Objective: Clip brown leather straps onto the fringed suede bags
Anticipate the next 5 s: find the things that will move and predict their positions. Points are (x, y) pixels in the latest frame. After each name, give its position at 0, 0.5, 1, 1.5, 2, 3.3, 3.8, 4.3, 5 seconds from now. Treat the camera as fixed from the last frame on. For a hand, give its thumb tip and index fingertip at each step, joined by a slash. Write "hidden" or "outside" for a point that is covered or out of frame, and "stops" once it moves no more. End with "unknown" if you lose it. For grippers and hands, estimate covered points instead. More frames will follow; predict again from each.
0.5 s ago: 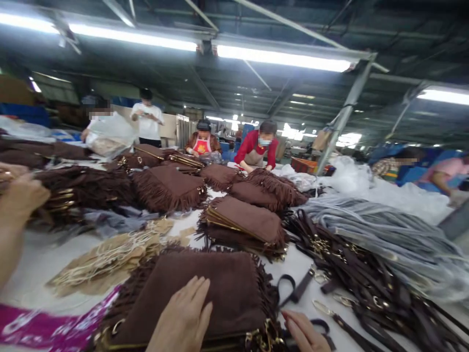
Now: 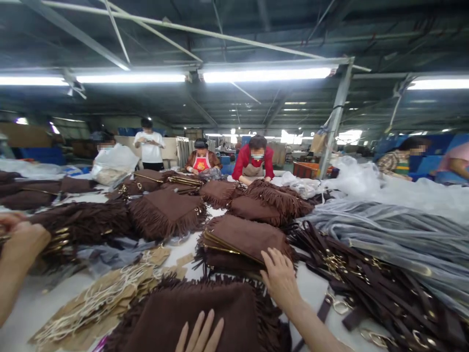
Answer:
brown fringed suede bag: (248, 236) (250, 239) (196, 327) (193, 337) (189, 346) (197, 347) stops
brown leather strap with gold clasp: (394, 346) (394, 346) (394, 346) (394, 346) (394, 346) (394, 346) outside outside outside
right hand: (269, 270)/(265, 255) (273, 261)/(266, 265) outside outside outside outside outside/(345, 341) outside outside

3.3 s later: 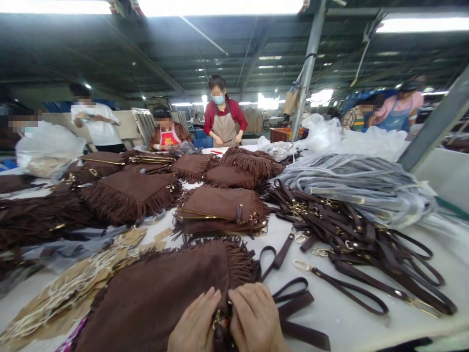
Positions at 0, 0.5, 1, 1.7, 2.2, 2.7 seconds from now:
brown leather strap with gold clasp: (344, 287) (357, 292) (287, 299) outside (250, 351) (242, 348)
right hand: (241, 309)/(231, 295) (307, 267)/(300, 260) (287, 304)/(281, 313) (267, 344)/(255, 323) (262, 311)/(257, 298) (246, 305)/(241, 290)

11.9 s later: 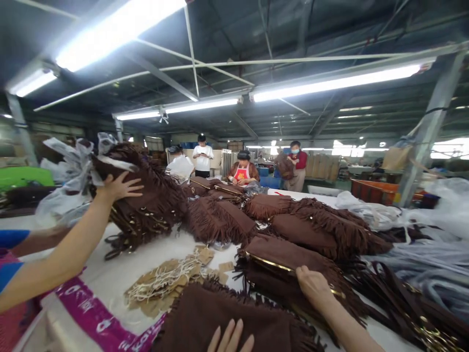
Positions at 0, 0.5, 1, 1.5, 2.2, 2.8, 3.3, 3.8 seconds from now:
brown fringed suede bag: (297, 262) (289, 280) (270, 314) outside stops
right hand: (309, 274)/(301, 277) (315, 305)/(298, 301) outside outside outside outside unknown

